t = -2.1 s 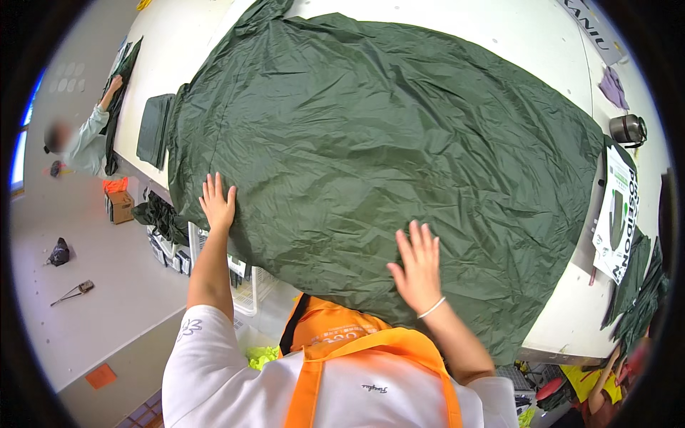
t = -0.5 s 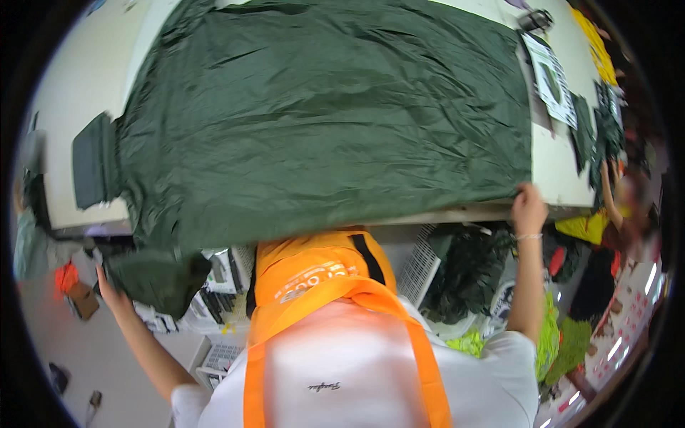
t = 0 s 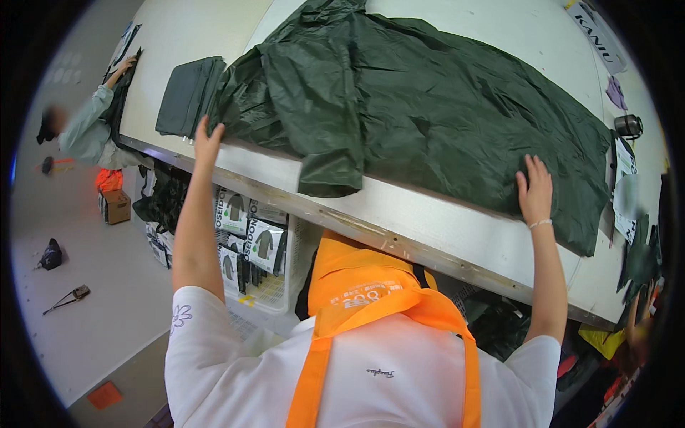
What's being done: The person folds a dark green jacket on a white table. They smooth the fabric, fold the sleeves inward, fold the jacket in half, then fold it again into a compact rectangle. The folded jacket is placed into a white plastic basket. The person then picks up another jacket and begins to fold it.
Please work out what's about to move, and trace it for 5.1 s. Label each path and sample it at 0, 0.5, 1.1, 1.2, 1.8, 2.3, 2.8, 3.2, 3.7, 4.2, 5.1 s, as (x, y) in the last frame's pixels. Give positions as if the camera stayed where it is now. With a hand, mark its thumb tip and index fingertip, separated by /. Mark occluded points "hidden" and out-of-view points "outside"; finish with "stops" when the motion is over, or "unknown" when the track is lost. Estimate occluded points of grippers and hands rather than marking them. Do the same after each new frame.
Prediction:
dark green jacket: (407, 112) (378, 105) (396, 114) (400, 107) (421, 103) (435, 94) (459, 107) (461, 151) (409, 164) (392, 148) (372, 152)
left hand: (219, 123)/(207, 114) (248, 134)/(239, 128) (241, 134)/(237, 132) (238, 135)/(235, 130) (345, 124)/(347, 89) (317, 48)/(306, 22) (308, 6)/(295, 6) (257, 132)/(251, 110) (276, 158)/(265, 130) (282, 158)/(271, 131) (286, 168)/(277, 139)
right hand: (522, 174)/(530, 156) (471, 182)/(475, 175) (539, 203)/(547, 194) (548, 179)/(560, 180) (541, 178)/(553, 172) (541, 110)/(538, 94) (577, 120)/(576, 108) (557, 234)/(562, 200) (537, 194)/(535, 189) (436, 144)/(438, 126) (420, 50)/(426, 53)

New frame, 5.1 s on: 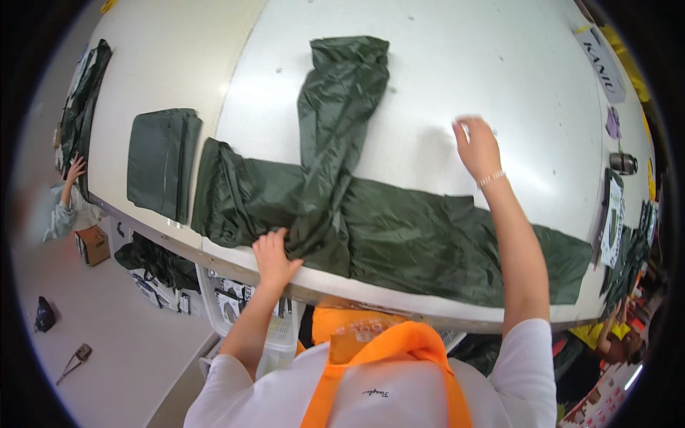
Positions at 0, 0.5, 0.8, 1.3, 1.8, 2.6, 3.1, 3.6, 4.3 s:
dark green jacket: (391, 235) (350, 230) (357, 249) (354, 252) (344, 249) (487, 265) (421, 258) (408, 246) (318, 232)
small pink thread snips: (598, 267) (598, 267) (598, 267) (598, 267) (598, 267) (598, 267) hidden hidden (239, 173)
left hand: (299, 257)/(285, 230) (308, 260)/(288, 237) (264, 228)/(239, 218) (232, 196)/(218, 161) (218, 186)/(215, 183) (185, 210)/(174, 184) (211, 262)/(203, 233) (216, 193)/(203, 206) (228, 182)/(232, 177)
right hand: (451, 126)/(455, 127) (521, 75)/(523, 73) (624, 339)/(632, 325) (509, 316)/(519, 298) (543, 324)/(555, 309) (576, 251)/(570, 253) (587, 257)/(587, 256) (597, 279)/(597, 279) (251, 181)/(255, 172)

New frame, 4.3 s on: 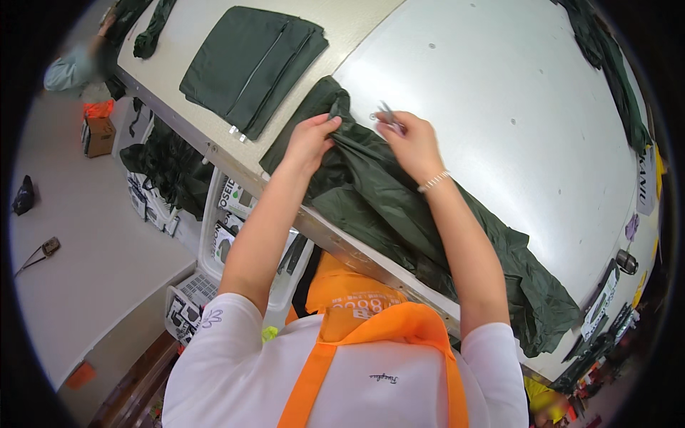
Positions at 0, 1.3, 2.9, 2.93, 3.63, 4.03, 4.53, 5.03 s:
dark green jacket: (412, 209) (386, 192) (428, 217) (432, 221) (472, 255) (508, 289) (483, 254) (480, 251)
small pink thread snips: (391, 118) (381, 109) (532, 137) stops
left hand: (338, 117)/(341, 114) (357, 107)/(357, 102) (335, 147)/(353, 111) (341, 145)/(359, 109) (345, 122)/(344, 112) (341, 105)/(346, 95) (384, 128)/(382, 98) (384, 136)/(370, 99)
right hand: (383, 130)/(386, 124) (369, 107)/(375, 109) (562, 234)/(572, 232) (566, 257)/(575, 256) (549, 353)/(548, 352) outside (570, 319)/(567, 315) (540, 291)/(544, 282)

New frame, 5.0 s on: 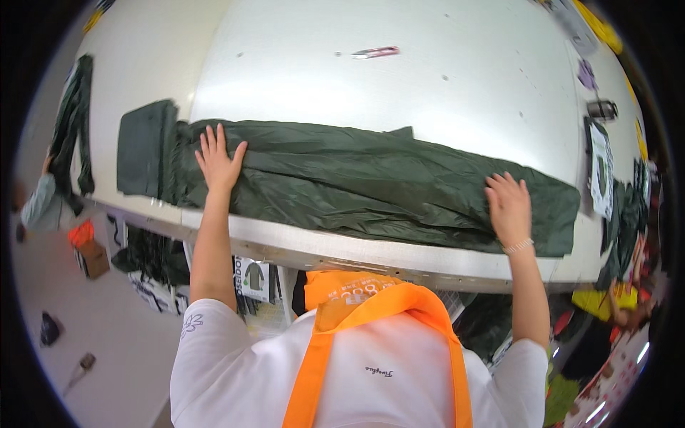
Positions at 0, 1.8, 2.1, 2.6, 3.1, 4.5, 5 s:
dark green jacket: (375, 187) (385, 203) (281, 182) (324, 156) (319, 171) (235, 159) (258, 157)
left hand: (244, 144)/(218, 126) (427, 177)/(441, 168) (421, 213)/(420, 196) (429, 221)/(428, 203) (435, 267)/(424, 244) (200, 101)/(201, 109) (210, 187)/(218, 191)
right hand: (490, 191)/(492, 179) (467, 155)/(490, 75) (294, 162)/(290, 133) (439, 154)/(446, 150) (431, 172)/(444, 145) (204, 145)/(189, 137) (244, 104)/(258, 96)

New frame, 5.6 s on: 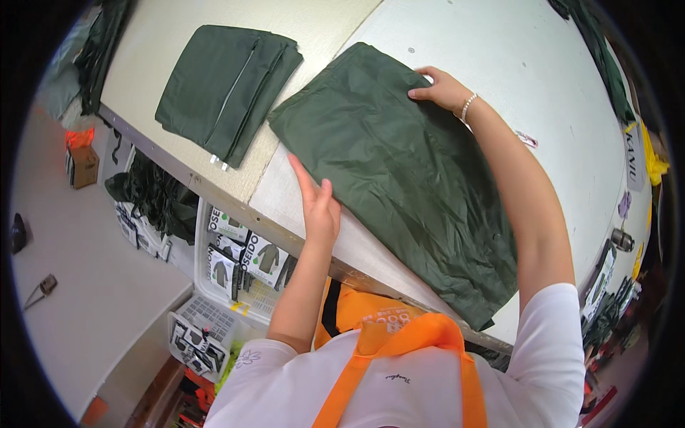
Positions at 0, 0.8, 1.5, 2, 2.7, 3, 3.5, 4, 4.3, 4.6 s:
dark green jacket: (401, 177) (442, 211) (440, 214) (448, 206) (443, 204) (443, 212) (449, 227) (452, 222) (459, 225) (459, 229)
left hand: (326, 176)/(309, 149) (324, 196)/(340, 196) (380, 201)/(364, 168) (389, 183)/(366, 145) (346, 190)/(349, 192) (372, 217)/(354, 207) (415, 199)/(422, 162) (475, 227)/(492, 205) (473, 239)/(493, 222) (472, 245)/(485, 215)
right hand: (410, 92)/(413, 74) (439, 105)/(450, 119) (427, 122)/(429, 92) (450, 120)/(453, 113) (467, 136)/(472, 145) (460, 137)/(474, 125) (486, 151)/(496, 132) (523, 256)/(530, 253) (489, 288)/(500, 281) (497, 296)/(515, 286)

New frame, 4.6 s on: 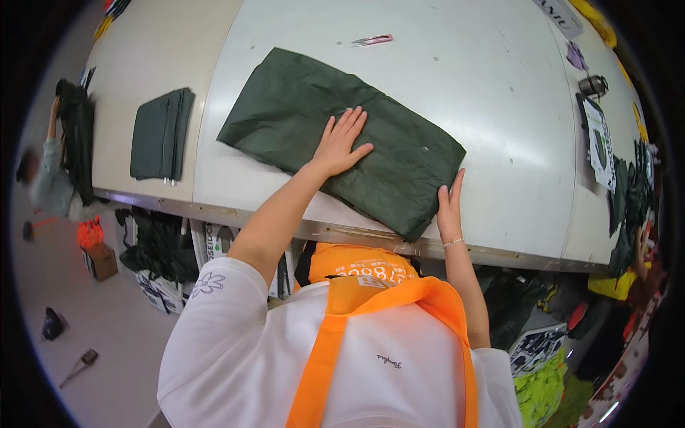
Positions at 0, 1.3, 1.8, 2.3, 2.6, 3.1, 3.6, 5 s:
dark green jacket: (345, 139) (366, 175) (361, 176) (362, 156) (368, 155) (368, 172) (373, 175) (352, 190)
left hand: (371, 147)/(367, 116) (306, 206)/(308, 198) (334, 159)/(313, 135) (302, 117)/(303, 114) (317, 227)/(325, 218) (357, 171)/(349, 136) unknown
right hand: (442, 187)/(463, 170) (417, 157)/(426, 156) (377, 136)/(387, 107) (408, 95)/(401, 96) (434, 211)/(428, 205) (394, 145)/(401, 123) (410, 121)/(424, 109) (380, 209)/(424, 168)

